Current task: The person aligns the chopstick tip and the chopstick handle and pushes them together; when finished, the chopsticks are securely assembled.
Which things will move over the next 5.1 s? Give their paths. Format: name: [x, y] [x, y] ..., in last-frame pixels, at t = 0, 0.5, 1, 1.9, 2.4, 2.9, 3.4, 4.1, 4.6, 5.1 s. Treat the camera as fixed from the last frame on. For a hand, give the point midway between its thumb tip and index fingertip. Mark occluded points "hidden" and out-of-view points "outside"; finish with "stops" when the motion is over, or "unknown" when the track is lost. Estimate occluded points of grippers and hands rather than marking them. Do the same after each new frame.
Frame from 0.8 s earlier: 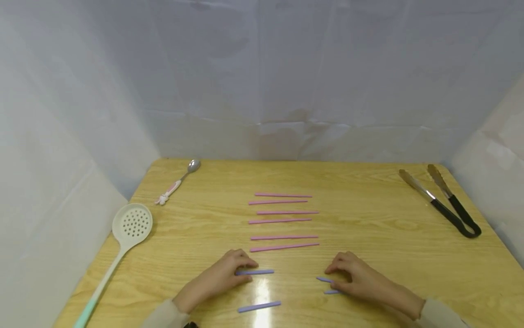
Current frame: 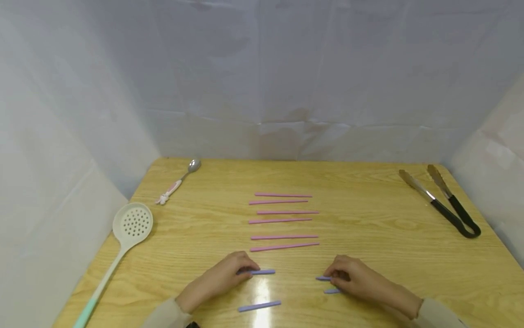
blue chopstick handle: [255, 272] [273, 259] [278, 259] [275, 253] [275, 252] [275, 256] [275, 262] [273, 259] stops
blue chopstick tip: [332, 280] [319, 262] [316, 259] [313, 255] [313, 254] [313, 255] [310, 259] stops
left hand: [250, 268] [264, 257] [269, 257] [272, 252] [273, 252] [266, 253] [263, 259] [262, 258] [261, 259] [254, 276]
right hand: [319, 275] [304, 259] [301, 257] [299, 255] [298, 253] [305, 254] [303, 257] [302, 256] [305, 255] [316, 274]

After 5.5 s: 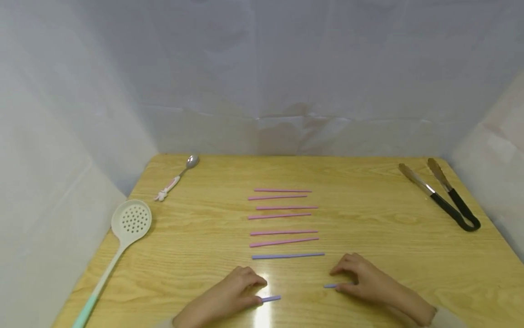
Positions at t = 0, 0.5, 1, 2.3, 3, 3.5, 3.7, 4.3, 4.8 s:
blue chopstick handle: [263, 300] [261, 300] [267, 290] [280, 265] [279, 262] [279, 262] [279, 263] [275, 270] [273, 278]
blue chopstick tip: [335, 286] [339, 286] [336, 280] [318, 263] [316, 258] [315, 259] [315, 262] [311, 267] [309, 272]
left hand: [258, 289] [258, 294] [263, 286] [275, 263] [276, 261] [276, 260] [275, 262] [270, 269] [270, 276]
right hand: [324, 277] [326, 281] [322, 278] [306, 262] [302, 259] [299, 260] [299, 261] [304, 265] [300, 269]

